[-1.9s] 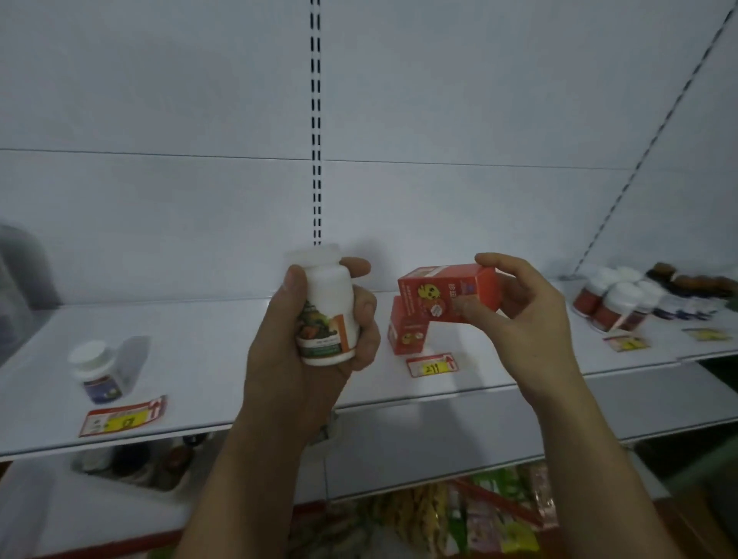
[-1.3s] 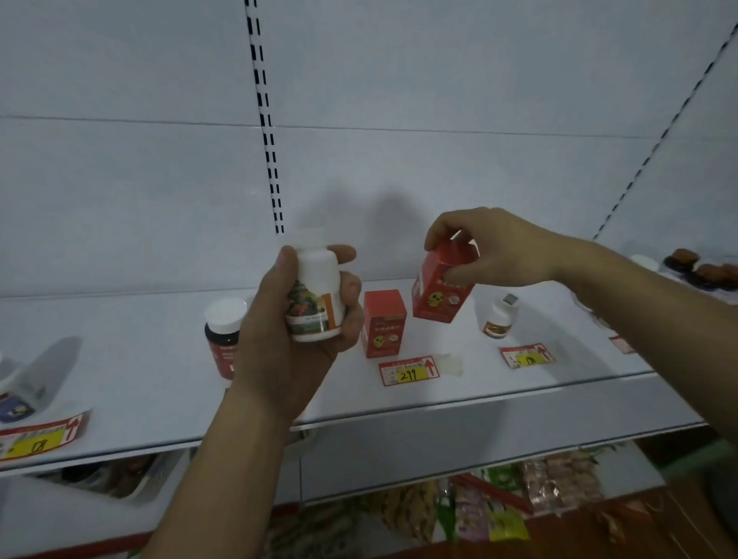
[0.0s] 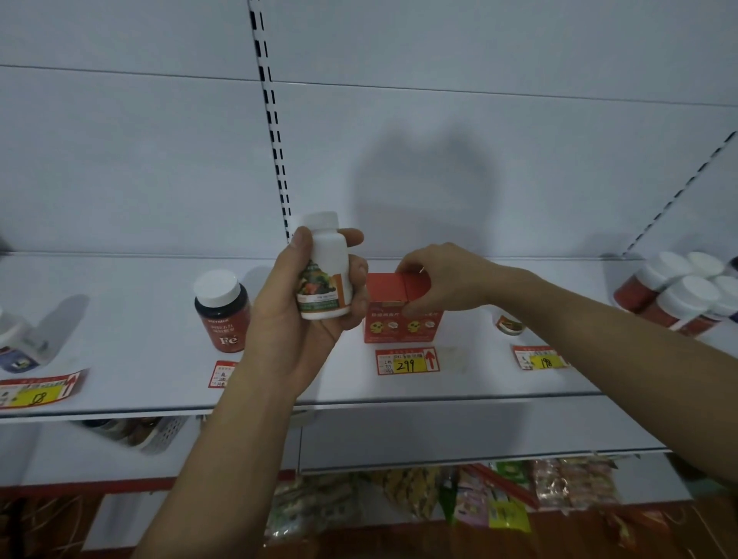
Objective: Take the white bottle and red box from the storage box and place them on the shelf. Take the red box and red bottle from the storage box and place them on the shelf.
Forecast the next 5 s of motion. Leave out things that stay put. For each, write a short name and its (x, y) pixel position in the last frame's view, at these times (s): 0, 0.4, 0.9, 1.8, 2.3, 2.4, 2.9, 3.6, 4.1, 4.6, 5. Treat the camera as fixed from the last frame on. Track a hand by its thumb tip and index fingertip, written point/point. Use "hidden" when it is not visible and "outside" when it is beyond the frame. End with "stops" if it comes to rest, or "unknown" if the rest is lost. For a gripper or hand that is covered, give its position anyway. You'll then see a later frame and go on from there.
white bottle with orange and green label: (322, 269) (414, 252) (575, 269) (552, 309) stops
white bottle with orange and green label: (511, 323) (511, 323) (511, 323) (520, 308) (518, 307) (519, 308) (520, 308) (525, 312) stops
left hand: (317, 230)/(366, 241) (396, 227)/(401, 194) (565, 270)/(547, 206) (533, 330)/(507, 296) (533, 330)/(505, 297) (533, 331)/(505, 298) (534, 329)/(504, 301) (443, 286)/(420, 244) outside outside outside
right hand: (399, 313)/(396, 277) (441, 192)/(422, 184) (586, 246)/(566, 225) (552, 307)/(537, 282) (545, 311)/(539, 287) (545, 310)/(542, 288) (550, 313)/(545, 290) (530, 226)/(509, 186) (158, 209)/(119, 135) outside outside

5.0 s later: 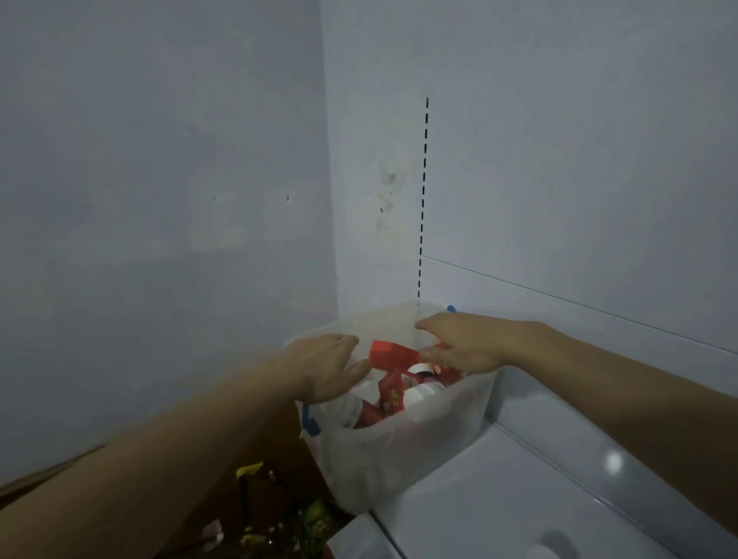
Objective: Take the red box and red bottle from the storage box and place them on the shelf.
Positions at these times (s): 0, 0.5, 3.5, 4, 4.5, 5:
red box with yellow cartoon: (393, 356) (377, 353) hidden hidden hidden hidden
right hand: (418, 351)/(417, 325) (377, 368)/(376, 336) unknown

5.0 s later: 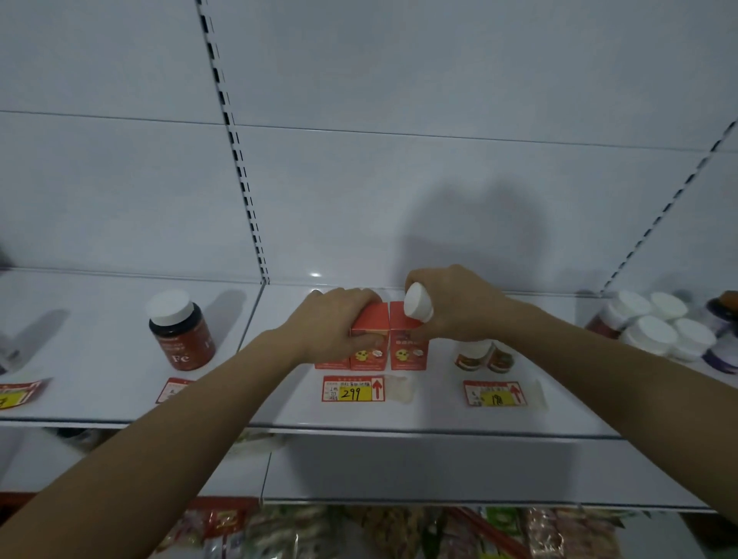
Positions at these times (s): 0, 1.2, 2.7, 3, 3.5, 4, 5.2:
red and white bottle with white cap: (424, 303) (416, 303) outside outside (656, 279) (649, 279) hidden
left hand: (385, 341)/(378, 304) (396, 332)/(390, 294) (737, 297)/(729, 253) (627, 256)/(627, 240) (568, 303)/(579, 291) (576, 312)/(594, 302) outside
right hand: (405, 338)/(407, 302) (404, 338)/(399, 299) outside (681, 219)/(665, 203) (605, 275)/(605, 266) (602, 293)/(604, 278) outside

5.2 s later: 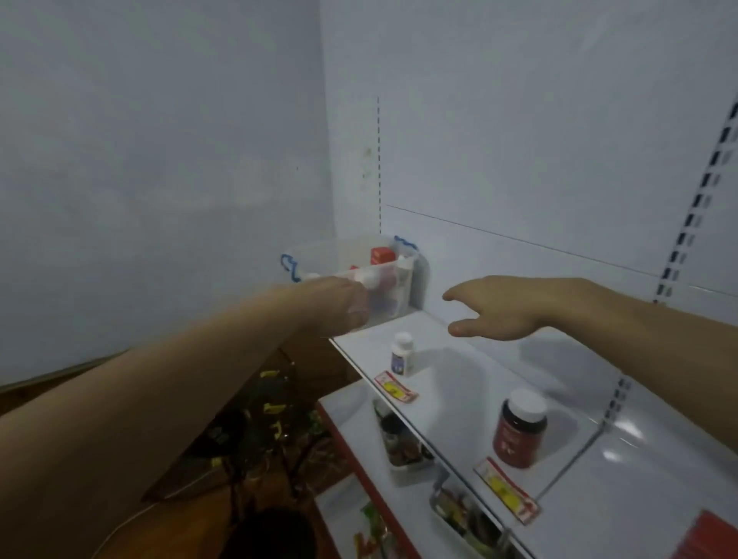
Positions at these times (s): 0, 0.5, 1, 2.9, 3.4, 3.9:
red box with yellow cartoon: (383, 258) (383, 258) (383, 258) hidden hidden (446, 351)
dark red Fe bottle with white cap: hidden hidden (312, 280) hidden hidden (485, 408)
left hand: (365, 313)/(364, 299) (317, 264)/(316, 250) (324, 255)/(327, 245) unknown
right hand: (447, 323)/(444, 291) (383, 254)/(386, 249) (387, 262)/(370, 244) unknown

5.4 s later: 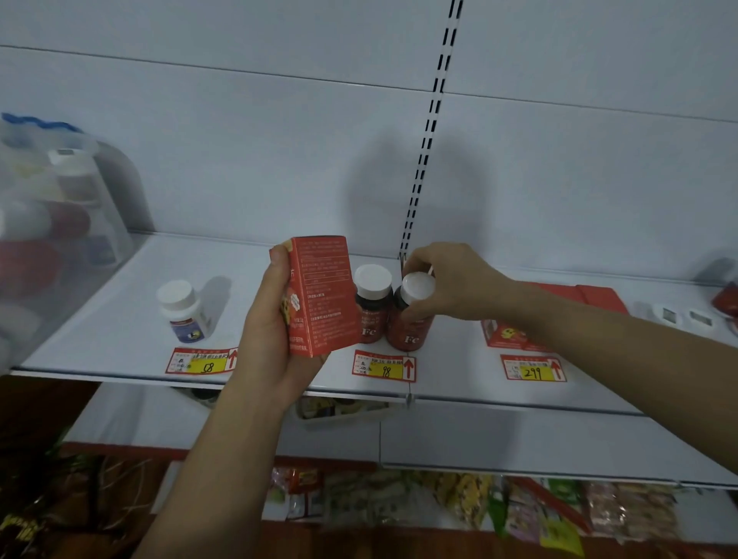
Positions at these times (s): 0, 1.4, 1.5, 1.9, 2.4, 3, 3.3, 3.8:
red box with yellow cartoon: (319, 295) (720, 254) (708, 254) (669, 251) (620, 236) (555, 271) (550, 272) (548, 275)
left hand: (280, 251)/(327, 255) (640, 310)/(610, 254) (627, 331)/(585, 278) (608, 323)/(565, 298) (598, 325)/(556, 289) (559, 325)/(526, 288) (563, 325)/(527, 291) (566, 326)/(524, 291)
right hand: (403, 316)/(406, 276) (737, 236)/(710, 202) (720, 239)/(697, 205) (676, 240)/(660, 207) (619, 233)/(612, 201) (542, 269)/(539, 259) (550, 255)/(538, 261) (552, 262)/(534, 270)

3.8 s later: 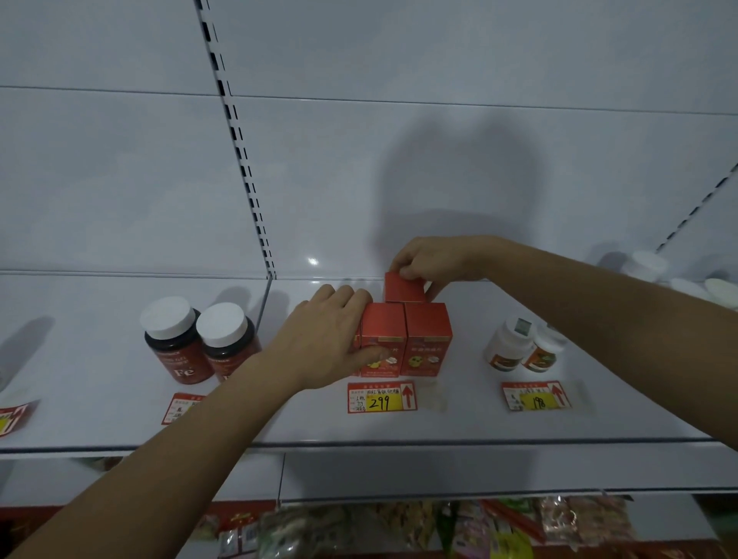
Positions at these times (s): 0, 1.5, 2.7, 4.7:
dark red Fe bottle with white cap: hidden outside outside (143, 227)
left hand: (393, 351)/(367, 311) outside outside outside/(44, 221)
right hand: (406, 274)/(393, 283) outside outside (129, 164)/(145, 175)

